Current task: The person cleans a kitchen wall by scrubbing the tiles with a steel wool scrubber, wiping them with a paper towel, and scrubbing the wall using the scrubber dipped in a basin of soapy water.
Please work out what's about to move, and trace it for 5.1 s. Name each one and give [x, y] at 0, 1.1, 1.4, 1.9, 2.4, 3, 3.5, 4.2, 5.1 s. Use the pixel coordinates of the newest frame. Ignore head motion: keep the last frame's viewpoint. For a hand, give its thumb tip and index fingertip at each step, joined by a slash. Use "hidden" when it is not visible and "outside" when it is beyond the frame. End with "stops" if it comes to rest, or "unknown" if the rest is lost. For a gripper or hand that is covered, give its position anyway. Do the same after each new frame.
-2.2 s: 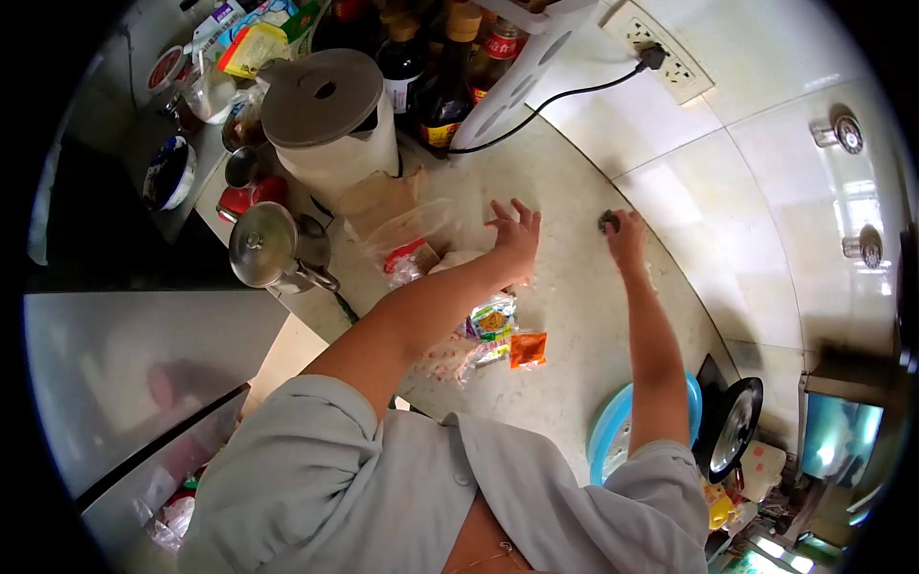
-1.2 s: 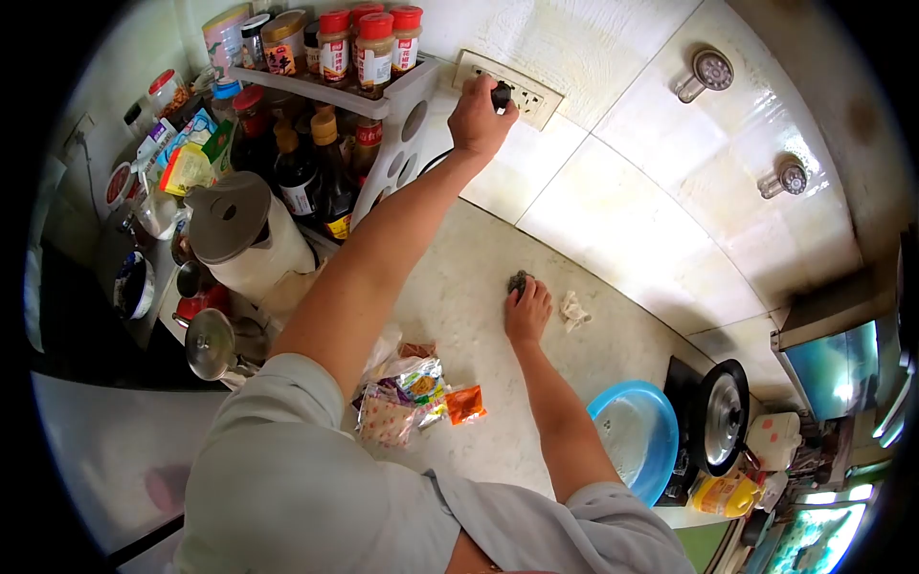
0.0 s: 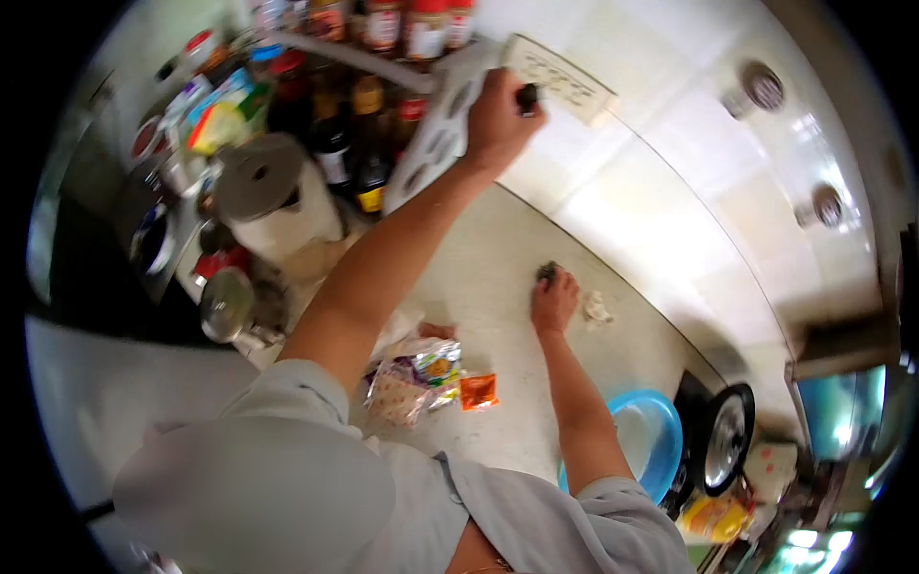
steel wool scrubber: [547, 273] [546, 272] [584, 155] [521, 101] [520, 98] [492, 92] [480, 123] [469, 132] [447, 174]
left hand: [541, 100]/[521, 88] [244, 73]/[232, 62] [452, 277]/[457, 259] [436, 289]/[429, 228] stops
right hand: [544, 282]/[557, 268] [547, 279]/[554, 264] [589, 173]/[591, 154] [528, 121]/[521, 109] [527, 115]/[523, 105] [501, 108]/[497, 100] [492, 107]/[489, 100] [468, 148]/[465, 138] [457, 176]/[454, 169]

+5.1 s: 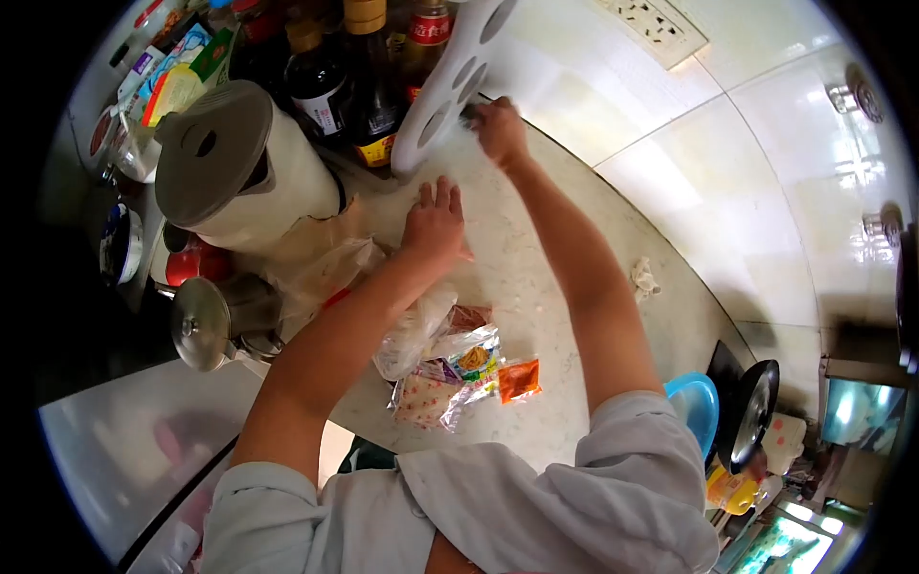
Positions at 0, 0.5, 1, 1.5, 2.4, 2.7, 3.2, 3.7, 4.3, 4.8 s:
steel wool scrubber: [471, 115] [584, 168] [469, 154] [477, 113] [626, 173] [617, 90] [587, 75] [547, 25] [511, 94] hidden
right hand: [484, 117]/[480, 108] [580, 171]/[575, 160] [490, 153]/[480, 139] [480, 130]/[475, 121] [622, 185]/[617, 172] [617, 103]/[617, 98] [595, 98]/[597, 89] [553, 48]/[555, 45] [510, 88]/[512, 86] [584, 158]/[578, 150]

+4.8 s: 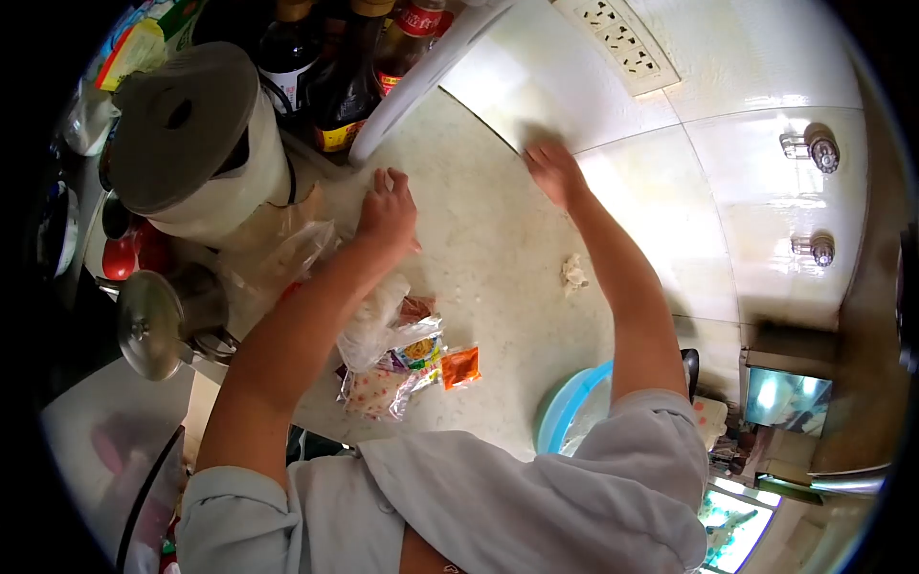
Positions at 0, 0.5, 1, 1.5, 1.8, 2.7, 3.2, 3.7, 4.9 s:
steel wool scrubber: hidden hidden hidden [601, 147] [618, 115] [702, 124] outside outside [804, 21]
right hand: [532, 161]/[527, 153] [539, 172]/[534, 165] [558, 174]/[553, 165] [608, 158]/[600, 138] [632, 128]/[624, 109] [698, 138]/[702, 122] [657, 16]/outside outside [795, 36]/[802, 28]

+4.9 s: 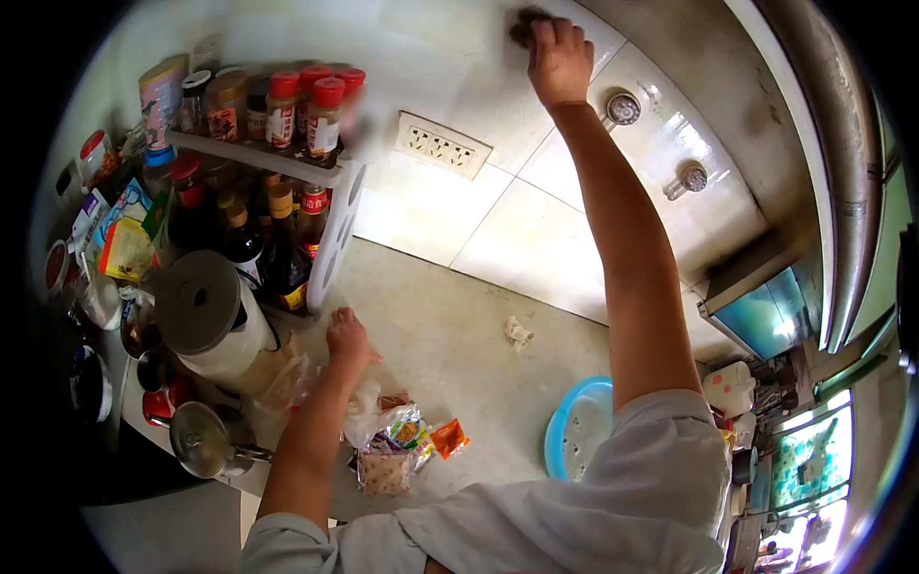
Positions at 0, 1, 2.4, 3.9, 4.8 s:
steel wool scrubber: [528, 29] [575, 88] [489, 218] [610, 231] [648, 161]
right hand: [531, 49]/[529, 37] [577, 100]/[580, 100] [498, 228]/[497, 224] [609, 239]/[611, 233] [640, 176]/[650, 170]

